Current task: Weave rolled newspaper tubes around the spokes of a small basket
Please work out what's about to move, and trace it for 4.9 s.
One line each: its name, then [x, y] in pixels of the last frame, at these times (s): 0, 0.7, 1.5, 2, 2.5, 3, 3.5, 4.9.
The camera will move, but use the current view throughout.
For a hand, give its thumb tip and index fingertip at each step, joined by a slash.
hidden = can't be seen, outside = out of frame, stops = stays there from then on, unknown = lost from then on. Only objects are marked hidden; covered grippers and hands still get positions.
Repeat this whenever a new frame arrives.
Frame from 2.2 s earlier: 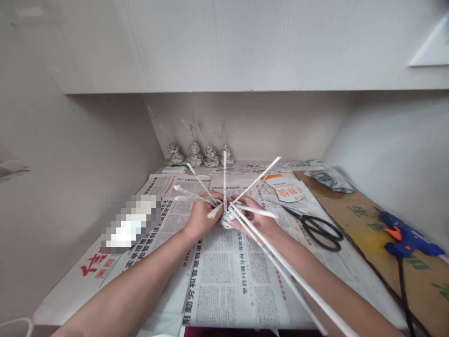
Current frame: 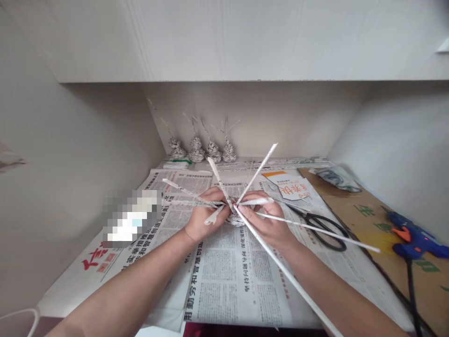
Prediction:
small woven newspaper basket with spokes: [236, 215] [237, 220] [234, 222] [231, 222] [234, 222] [235, 224] [236, 220] [240, 223]
left hand: [231, 204]/[234, 205] [231, 206]/[232, 207] [231, 207]/[232, 206] [229, 205]/[233, 206] [234, 205]/[234, 205] [234, 208]/[236, 209] [234, 215]/[241, 215] [239, 211]/[238, 202]
right hand: [240, 208]/[239, 203] [244, 201]/[249, 200] [239, 212]/[229, 209] [240, 211]/[233, 198] [246, 203]/[245, 186] [240, 206]/[241, 199] [243, 203]/[244, 206] [243, 207]/[239, 206]

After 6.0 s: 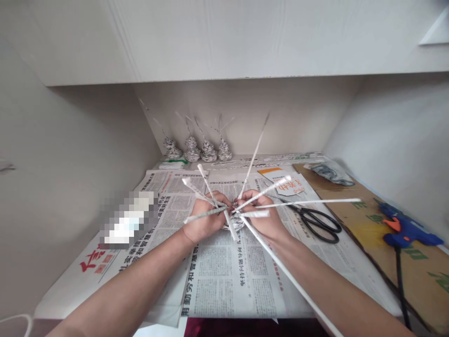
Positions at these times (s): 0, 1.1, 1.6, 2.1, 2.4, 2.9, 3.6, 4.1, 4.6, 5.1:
small woven newspaper basket with spokes: [234, 218] [232, 216] [229, 210] [234, 212] [238, 216] [232, 217] [222, 220] [214, 219] [219, 218] [224, 220]
left hand: [231, 208]/[232, 209] [226, 206]/[228, 205] [224, 201]/[226, 201] [229, 205]/[233, 206] [232, 209]/[235, 211] [228, 207]/[233, 200] [222, 208]/[228, 207] [213, 207]/[213, 210] [217, 204]/[220, 204] [223, 205]/[227, 207]
right hand: [237, 201]/[239, 202] [240, 198]/[240, 199] [240, 194]/[239, 204] [244, 196]/[242, 194] [237, 202]/[239, 204] [235, 206]/[240, 205] [230, 214]/[234, 206] [238, 203]/[235, 201] [233, 206]/[230, 197] [233, 204]/[234, 204]

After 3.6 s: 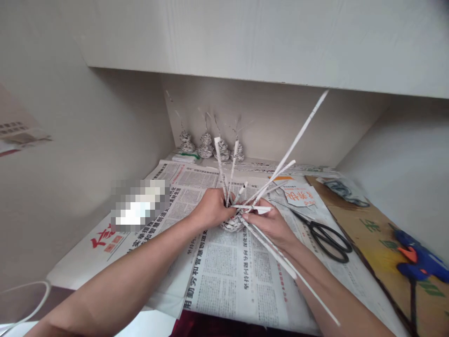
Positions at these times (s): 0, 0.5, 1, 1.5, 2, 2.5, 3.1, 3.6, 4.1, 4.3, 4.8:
small woven newspaper basket with spokes: [233, 220] [224, 217] [229, 217] [235, 221] [239, 224] [241, 227] [246, 232] [245, 234] [234, 209] [236, 214] [236, 221]
left hand: [233, 209]/[239, 209] [225, 205]/[224, 209] [228, 203]/[232, 204] [236, 206]/[239, 208] [238, 212]/[245, 211] [245, 212]/[245, 211] [243, 216]/[249, 216] [246, 219]/[250, 220] [228, 197]/[233, 195] [229, 201]/[236, 199] [241, 205]/[238, 206]
right hand: [243, 216]/[247, 208] [253, 206]/[250, 204] [246, 209]/[243, 198] [247, 206]/[247, 207] [250, 206]/[253, 207] [250, 204]/[255, 207] [252, 209]/[248, 206] [249, 210]/[249, 207] [240, 236]/[247, 246] [243, 212]/[248, 207] [243, 208]/[245, 210]

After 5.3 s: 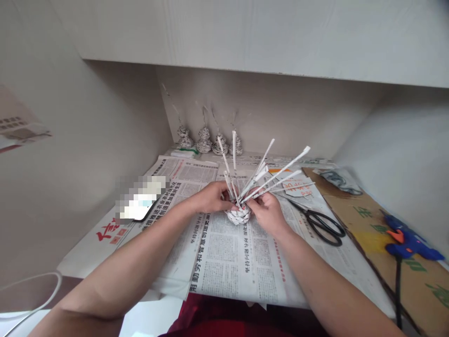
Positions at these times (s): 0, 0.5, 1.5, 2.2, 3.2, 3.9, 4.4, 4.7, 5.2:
small woven newspaper basket with spokes: [239, 213] [238, 213] [239, 213] [240, 212] [239, 211] [239, 211] [238, 212] [239, 213] [245, 219]
left hand: [238, 211]/[239, 200] [238, 202]/[242, 199] [236, 202]/[238, 201] [237, 201]/[240, 204] [234, 200]/[236, 201] [239, 200]/[239, 194] [239, 198]/[242, 193] [239, 200]/[243, 198] [242, 208]/[252, 209]
right hand: [245, 197]/[248, 198] [245, 199]/[246, 198] [252, 203]/[246, 205] [249, 201]/[246, 197] [252, 199]/[248, 201] [247, 203]/[245, 190] [248, 199]/[245, 189] [249, 192]/[247, 197] [248, 189]/[253, 199]

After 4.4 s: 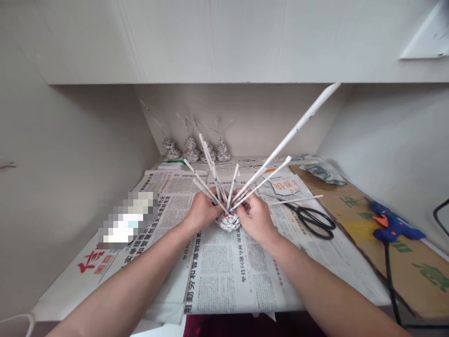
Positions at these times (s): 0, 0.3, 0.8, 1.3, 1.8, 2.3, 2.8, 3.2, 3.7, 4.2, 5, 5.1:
small woven newspaper basket with spokes: [229, 219] [229, 221] [236, 226] [234, 230] [234, 229] [235, 228] [235, 224] [237, 225] [237, 226] [236, 224] [235, 218] [234, 219]
left hand: [228, 205]/[231, 199] [228, 207]/[232, 204] [231, 214]/[241, 215] [233, 217]/[241, 224] [232, 215]/[237, 207] [231, 214]/[233, 216] [233, 210]/[232, 216] [232, 211]/[235, 216] [232, 211]/[233, 214] [235, 211]/[237, 209] [227, 207]/[231, 205] [228, 207]/[231, 206]
right hand: [237, 204]/[232, 195] [237, 198]/[235, 203] [236, 195]/[242, 204] [236, 198]/[238, 205] [237, 200]/[237, 206] [236, 206]/[232, 208] [239, 198]/[243, 211] [238, 199]/[241, 206] [239, 210]/[237, 210] [236, 209]/[239, 208] [241, 202]/[241, 205] [242, 201]/[245, 208]

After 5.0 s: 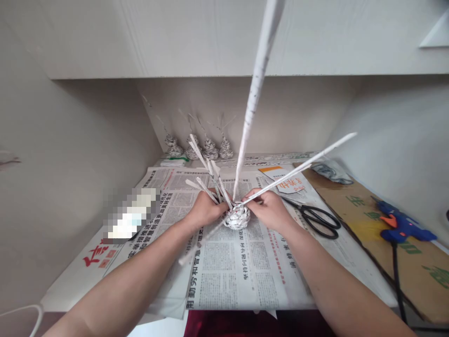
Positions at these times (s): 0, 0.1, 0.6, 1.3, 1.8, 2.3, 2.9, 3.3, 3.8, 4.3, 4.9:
small woven newspaper basket with spokes: [237, 215] [236, 217] [235, 219] [237, 219] [237, 221] [238, 222] [239, 224] [237, 223] [241, 225] [239, 223] [236, 219]
left hand: [230, 204]/[233, 203] [230, 204]/[233, 203] [233, 206]/[234, 201] [237, 206]/[237, 204] [234, 212]/[239, 215] [232, 215]/[241, 217] [236, 209]/[238, 207] [236, 209]/[235, 208] [237, 213]/[239, 213] [235, 209]/[235, 212] [232, 208]/[233, 206]
right hand: [244, 199]/[244, 203] [245, 199]/[248, 205] [238, 208]/[233, 203] [242, 198]/[243, 202] [241, 198]/[246, 202] [240, 199]/[246, 204] [241, 201]/[242, 204] [238, 204]/[233, 203] [240, 199]/[246, 210] [238, 204]/[238, 207] [245, 210]/[235, 204]

